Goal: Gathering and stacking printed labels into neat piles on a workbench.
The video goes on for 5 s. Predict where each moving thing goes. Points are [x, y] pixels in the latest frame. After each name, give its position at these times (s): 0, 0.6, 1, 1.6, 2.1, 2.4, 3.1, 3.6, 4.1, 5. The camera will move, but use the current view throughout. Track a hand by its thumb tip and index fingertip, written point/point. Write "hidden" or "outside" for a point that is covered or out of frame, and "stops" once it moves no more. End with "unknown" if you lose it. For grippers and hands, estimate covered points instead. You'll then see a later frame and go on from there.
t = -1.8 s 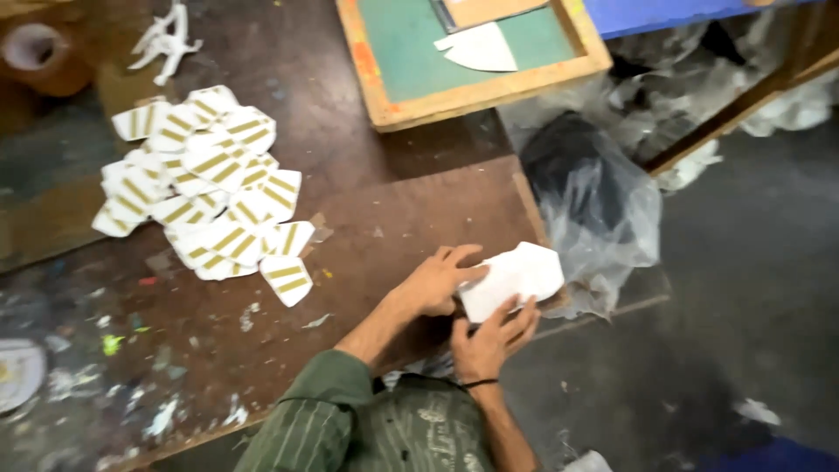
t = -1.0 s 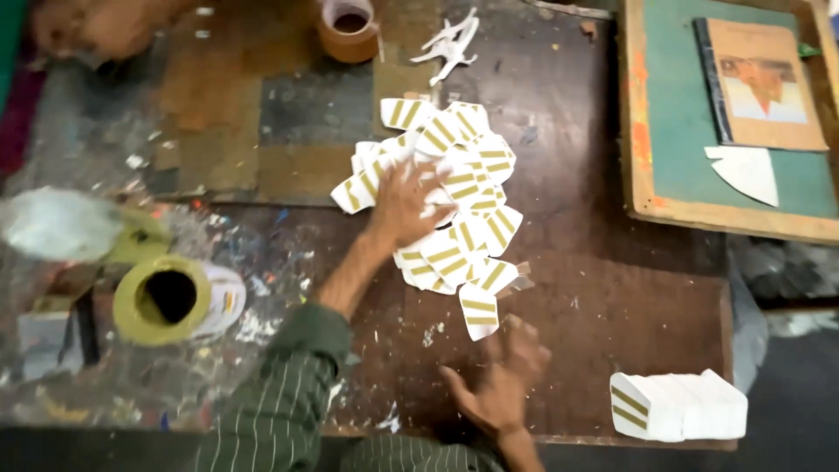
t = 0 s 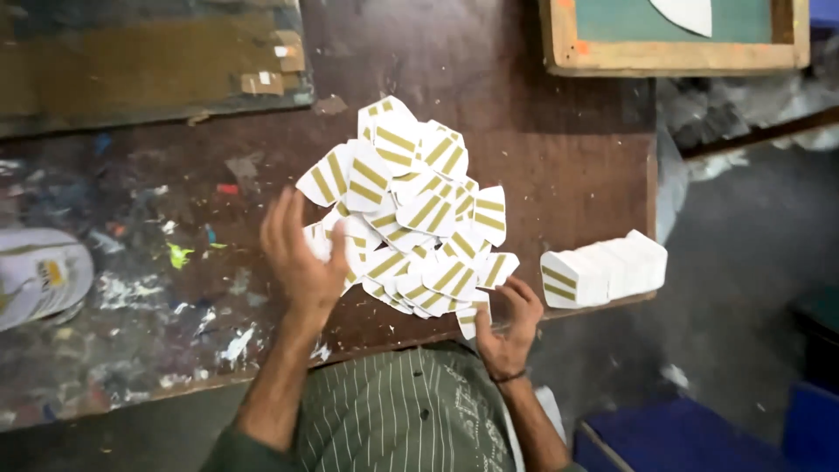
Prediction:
small stack of gold-striped white labels: hidden [529, 320] [318, 384] [328, 379] [339, 372] [308, 364] [313, 368] [319, 391] [323, 386] [306, 373]
left hand: [353, 229]/[303, 195] [362, 308]/[332, 298] [298, 367]/[307, 343] [282, 375]/[323, 349] [317, 358]/[334, 342] [300, 361]/[300, 330] [295, 354]/[316, 337] [290, 376]/[321, 351] [308, 363]/[329, 343] [288, 360]/[308, 338]
right hand: [477, 314]/[493, 291] [541, 339]/[544, 323] [373, 357]/[361, 336] [358, 374]/[353, 331] [347, 387]/[344, 365] [366, 306]/[349, 294] [347, 322]/[340, 306] [361, 373]/[339, 354] [346, 370]/[335, 362] [374, 325]/[361, 315]

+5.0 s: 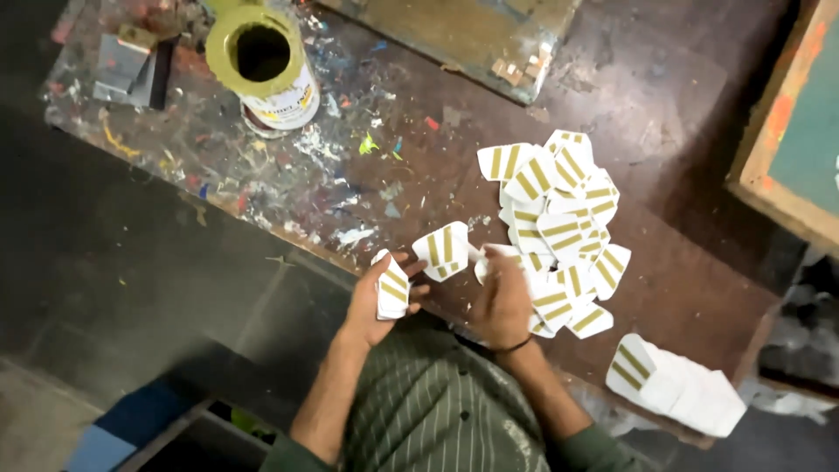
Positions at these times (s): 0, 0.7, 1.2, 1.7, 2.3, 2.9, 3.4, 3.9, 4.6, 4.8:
small stack of gold-striped white labels: [391, 287] [394, 305] [485, 309] [530, 310] [486, 310] [498, 307] [484, 299] [466, 287] [437, 298] [440, 298]
left hand: [388, 266]/[408, 263] [397, 279]/[409, 265] [506, 308]/[510, 290] [531, 329]/[545, 295] [513, 294]/[511, 284] [520, 302]/[516, 281] [512, 290]/[511, 274] [483, 279]/[489, 267] [453, 287]/[447, 263] [461, 286]/[460, 263]
right hand: [485, 277]/[483, 260] [418, 321]/[425, 311] [552, 330]/[560, 311] [553, 331]/[561, 312] [532, 321]/[532, 310] [553, 318]/[558, 299] [524, 313]/[522, 308] [518, 315]/[525, 295] [474, 317]/[486, 297] [466, 325]/[469, 305]

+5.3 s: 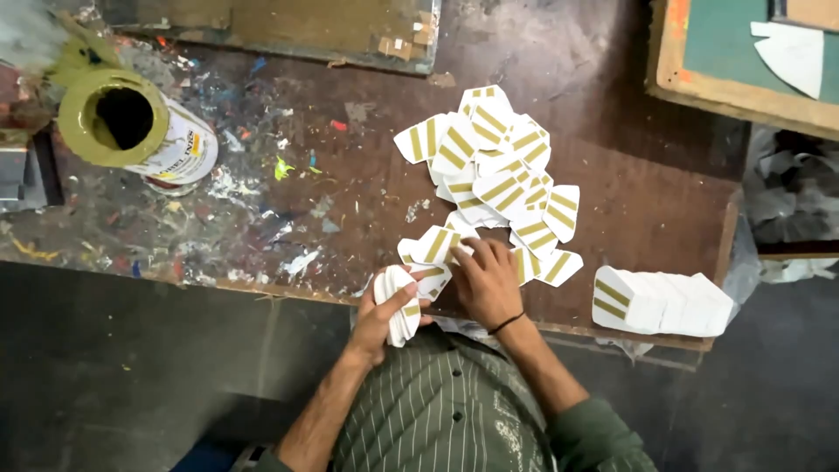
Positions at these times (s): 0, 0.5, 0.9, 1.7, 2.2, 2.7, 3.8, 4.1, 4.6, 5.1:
small stack of gold-striped white labels: [397, 305] [394, 300] [392, 290] [375, 304] [374, 309] [413, 287] [460, 288] [461, 286] [456, 292] [438, 275]
left hand: [413, 287]/[411, 268] [402, 278]/[409, 262] [396, 266]/[397, 243] [372, 281]/[399, 271] [373, 297]/[389, 274] [417, 261]/[438, 259] [474, 262]/[491, 267] [473, 279]/[490, 254] [481, 302]/[483, 259] [439, 258]/[457, 249]
right hand: [453, 272]/[450, 249] [447, 263]/[444, 247] [428, 272]/[428, 263] [424, 324]/[410, 311] [449, 275]/[441, 267] [450, 313]/[449, 292] [507, 317]/[495, 294] [535, 285]/[536, 256] [504, 279]/[503, 272] [503, 279]/[504, 254]

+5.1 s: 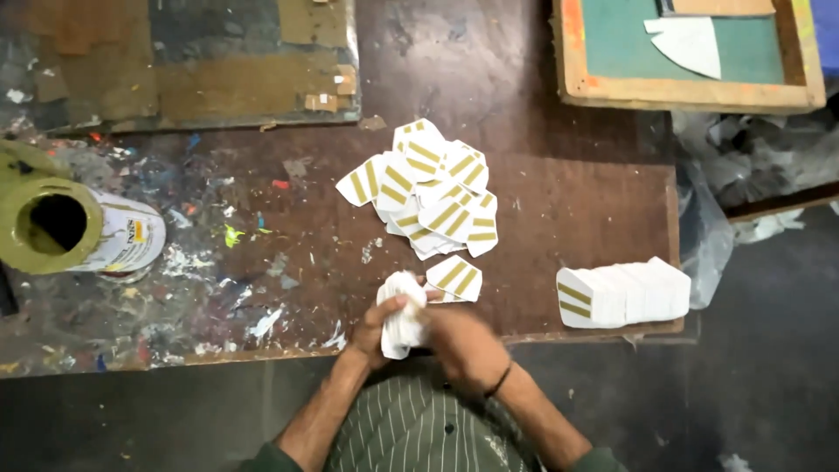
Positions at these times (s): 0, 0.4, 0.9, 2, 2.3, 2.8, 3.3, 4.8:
small stack of gold-striped white labels: [401, 315] [399, 317] [366, 315] [380, 320] [408, 323] [362, 319] [325, 303] [269, 308]
left hand: [397, 299]/[417, 285] [417, 310]/[419, 285] [368, 302]/[376, 276] [403, 314]/[407, 288] [421, 323]/[421, 298] [367, 304]/[365, 273] [331, 290]/[338, 266] [263, 294]/[284, 264]
right hand: [461, 308]/[457, 284] [439, 320]/[437, 301] [429, 244]/[435, 204] [407, 332]/[409, 302] [461, 321]/[462, 296] [400, 308]/[395, 295] [405, 283]/[412, 262] [358, 306]/[348, 280]

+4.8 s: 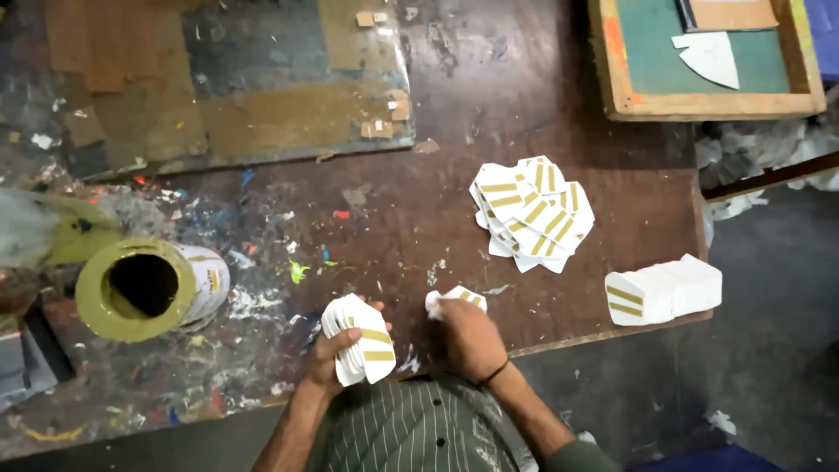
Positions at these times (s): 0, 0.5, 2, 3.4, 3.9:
small stack of gold-striped white labels: [358, 340] [396, 339] [618, 318] hidden hidden
left hand: [354, 327]/[362, 293] [394, 332]/[404, 296] [593, 329]/[632, 294] [442, 341]/[436, 312] [355, 298]/[395, 299]
right hand: [440, 330]/[431, 306] [474, 334]/[465, 306] [599, 340]/[629, 310] [520, 323]/[519, 304] [439, 282]/[422, 259]

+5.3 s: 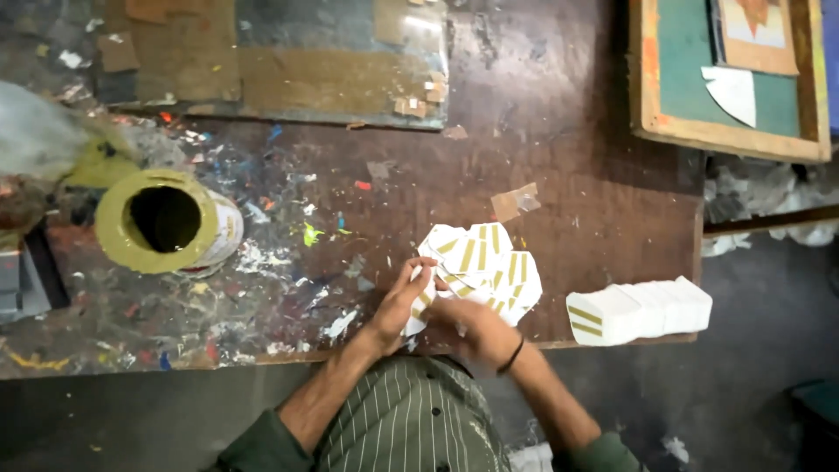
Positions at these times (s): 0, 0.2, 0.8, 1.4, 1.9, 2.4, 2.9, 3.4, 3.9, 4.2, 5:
small stack of gold-striped white labels: [419, 304] [420, 294] [429, 294] [419, 290] [430, 308] [405, 301] [425, 317] [433, 307] [434, 314] [430, 313] [435, 308]
left hand: [424, 268]/[437, 263] [427, 268]/[438, 264] [422, 266]/[440, 259] [418, 267]/[432, 257] [427, 275]/[443, 276] [409, 275]/[422, 271] [437, 296]/[445, 287] [451, 296]/[450, 281] [451, 306]/[450, 284] [448, 301]/[451, 283] [438, 278]/[453, 274]
right hand: [460, 298]/[450, 286] [493, 268]/[484, 249] [485, 283]/[480, 265] [460, 304]/[463, 284] [477, 322]/[482, 303] [463, 288]/[460, 267] [494, 303]/[501, 287] [506, 315]/[508, 305] [496, 316]/[507, 299] [473, 320]/[473, 302] [510, 288]/[510, 281]

